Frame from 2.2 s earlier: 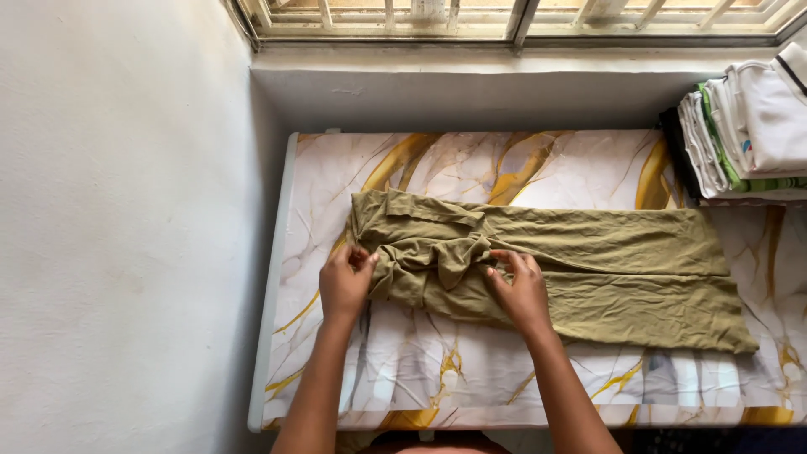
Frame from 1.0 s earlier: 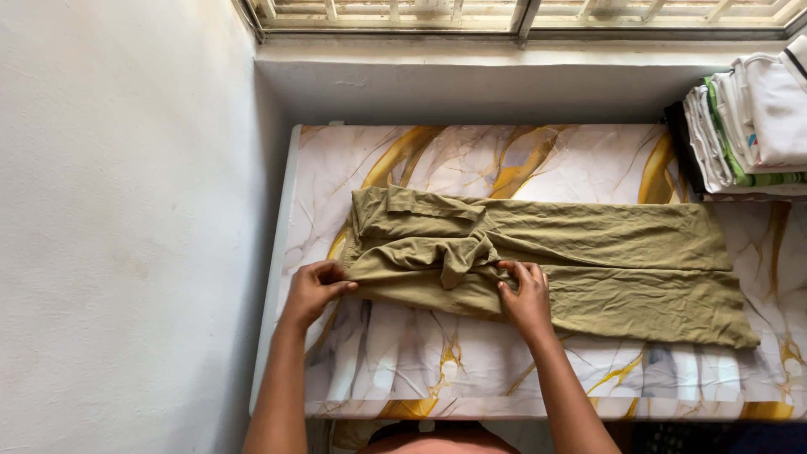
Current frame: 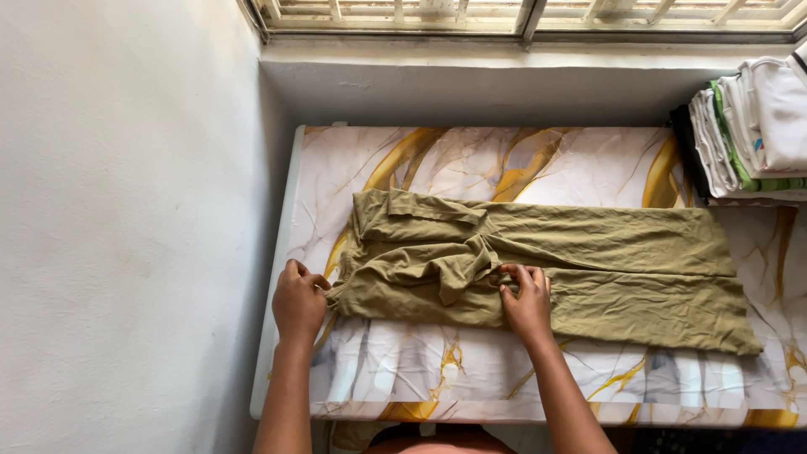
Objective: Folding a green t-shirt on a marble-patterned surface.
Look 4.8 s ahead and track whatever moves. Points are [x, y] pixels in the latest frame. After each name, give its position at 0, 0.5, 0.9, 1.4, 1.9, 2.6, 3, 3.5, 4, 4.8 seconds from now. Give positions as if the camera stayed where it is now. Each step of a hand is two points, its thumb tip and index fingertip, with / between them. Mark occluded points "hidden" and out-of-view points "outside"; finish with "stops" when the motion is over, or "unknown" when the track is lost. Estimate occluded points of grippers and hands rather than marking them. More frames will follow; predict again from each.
left hand: [317, 288]/[325, 287] [433, 292]/[439, 269] [474, 299]/[465, 276] [424, 235]/[418, 228] [408, 207]/[407, 197] [382, 253]/[381, 257] [386, 248]/[380, 249] [380, 234]/[372, 239] [397, 262]/[391, 267] [394, 244]/[385, 263]
right hand: [501, 287]/[504, 269] [498, 269]/[499, 251] [494, 266]/[498, 252] [508, 248]/[508, 245] [510, 227]/[501, 216] [499, 275]/[501, 274] [488, 254]/[494, 255] [498, 269]/[497, 260] stops

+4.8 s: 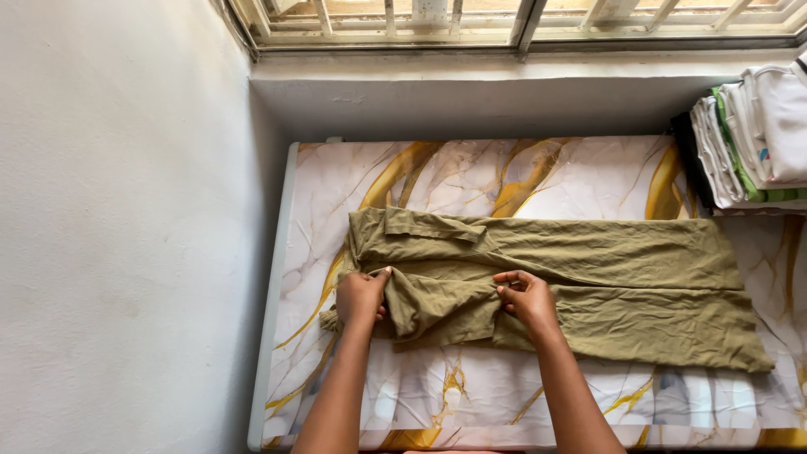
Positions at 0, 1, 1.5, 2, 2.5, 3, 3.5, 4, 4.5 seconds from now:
left hand: [388, 269]/[381, 289] [355, 277]/[351, 283] [365, 266]/[346, 259] [379, 268]/[355, 262] [410, 308]/[378, 281] [383, 313]/[388, 303] [368, 294]/[358, 279] [388, 269]/[371, 272] [380, 267]/[379, 277]
right hand: [499, 289]/[496, 279] [498, 291]/[495, 281] [500, 286]/[503, 267] [482, 309]/[487, 289] [493, 314]/[486, 303] [513, 308]/[497, 300] [489, 305]/[498, 300] [460, 278]/[461, 265] [462, 287]/[462, 270]

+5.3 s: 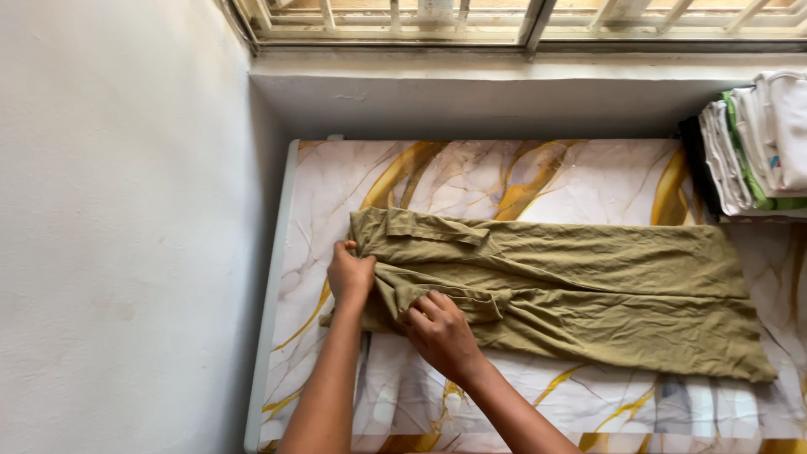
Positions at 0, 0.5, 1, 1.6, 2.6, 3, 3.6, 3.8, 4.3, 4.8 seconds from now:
left hand: [371, 258]/[352, 248] [390, 289]/[358, 254] [360, 283]/[345, 269] [349, 313]/[342, 307] [374, 303]/[386, 282] [373, 311]/[375, 296] [376, 314]/[344, 292] [362, 336]/[345, 298] [398, 309]/[382, 277] [557, 365]/[562, 354]
right hand: [408, 327]/[407, 319] [416, 328]/[414, 319] [463, 281]/[465, 271] [493, 282]/[490, 274] [510, 323]/[506, 310] [499, 322]/[503, 307] [502, 336]/[496, 324] [508, 350]/[494, 338] [559, 323]/[556, 307] [614, 307]/[605, 293]

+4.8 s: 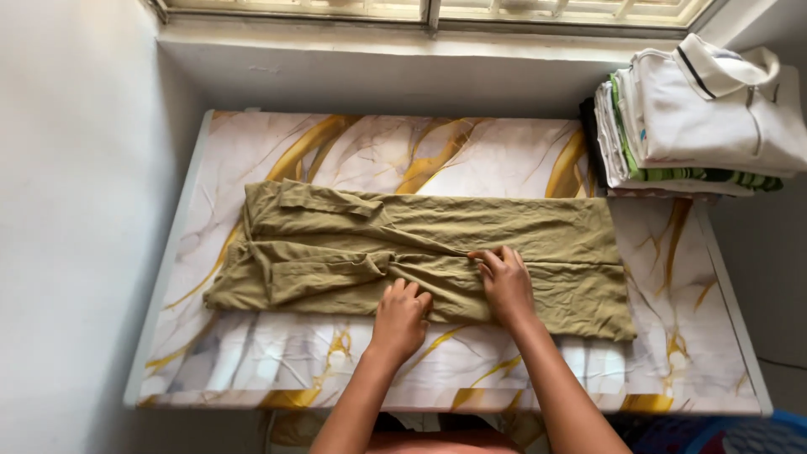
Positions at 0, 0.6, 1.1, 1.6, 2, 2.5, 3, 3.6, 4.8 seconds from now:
olive green t-shirt: [429, 259] [441, 264] [434, 259] [429, 257] [429, 259] [422, 259] [415, 265] [393, 258] [395, 255]
left hand: [421, 317]/[425, 306] [450, 308]/[446, 299] [480, 302]/[480, 272] [479, 279]/[462, 239] [519, 279]/[492, 236] [548, 301]/[526, 250] unknown
right hand: [480, 266]/[473, 252] [482, 278]/[484, 270] [520, 279]/[526, 263] [560, 264]/[577, 236] [566, 267]/[584, 241] [598, 266]/[629, 250] [596, 258]/[618, 267] [509, 246]/[527, 234] [503, 236]/[518, 210]

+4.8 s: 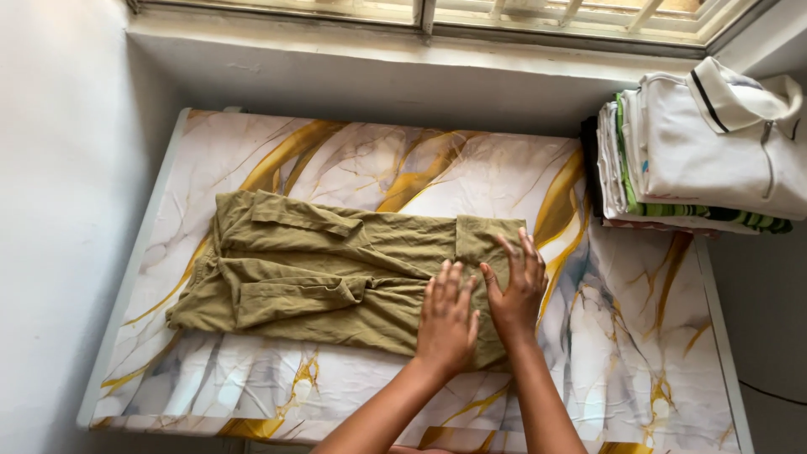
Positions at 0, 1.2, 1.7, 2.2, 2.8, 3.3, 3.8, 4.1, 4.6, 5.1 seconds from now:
olive green t-shirt: [363, 280] [362, 280] [341, 282] [313, 282] [311, 276] [313, 270] [316, 275] [318, 272] [351, 278] [430, 287]
left hand: [477, 315]/[464, 278] [493, 339]/[483, 286] [446, 302]/[456, 283] [369, 305]/[383, 288] [361, 302]/[368, 296] [395, 297]/[387, 266] [396, 294]/[379, 254] [385, 288]/[361, 238] [422, 291]/[392, 241] [481, 291]/[468, 259]
right hand: [480, 267]/[498, 240] [515, 282]/[531, 280] [471, 276]/[488, 259] [368, 276]/[380, 260] [410, 261]/[412, 254] [440, 269]/[442, 258] [434, 278]/[450, 268] [422, 278]/[438, 274] [455, 278]/[463, 269] [521, 283]/[536, 260]

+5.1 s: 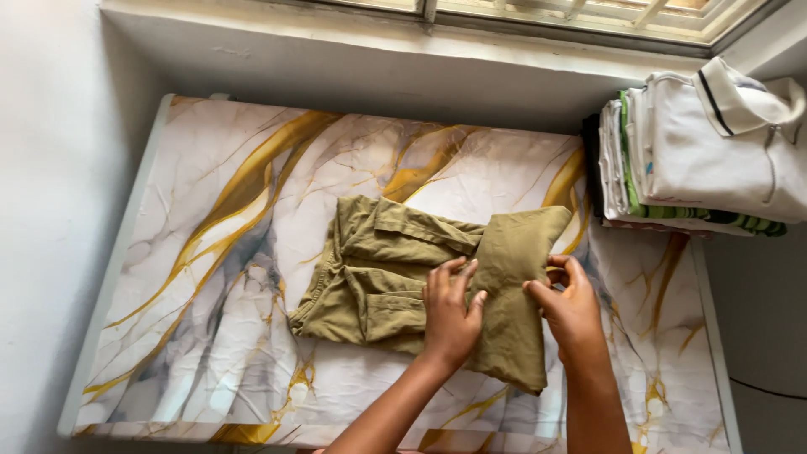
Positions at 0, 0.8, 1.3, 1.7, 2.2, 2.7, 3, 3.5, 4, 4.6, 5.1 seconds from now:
olive green t-shirt: [434, 288] [386, 267] [376, 266] [376, 274] [384, 276] [402, 291] [403, 291] [397, 288] [403, 290] [400, 288] [396, 291]
left hand: [487, 292]/[472, 259] [312, 290]/[366, 279] [304, 302]/[342, 284] [286, 307]/[340, 286] [278, 242]/[341, 250] [345, 253]/[318, 246] [334, 246]/[318, 243] [308, 247]/[303, 250] [332, 259]/[324, 256] [320, 250]/[318, 255] [326, 289]/[314, 291]
right hand: [527, 284]/[541, 260] [353, 260]/[366, 233] [330, 266]/[341, 240] [369, 229]/[375, 206] [421, 244]/[441, 219] [461, 244]/[476, 229] [449, 226]/[461, 226] [473, 226]/[473, 225] [452, 234]/[450, 237] [455, 233]/[455, 233] [463, 265]/[465, 265]

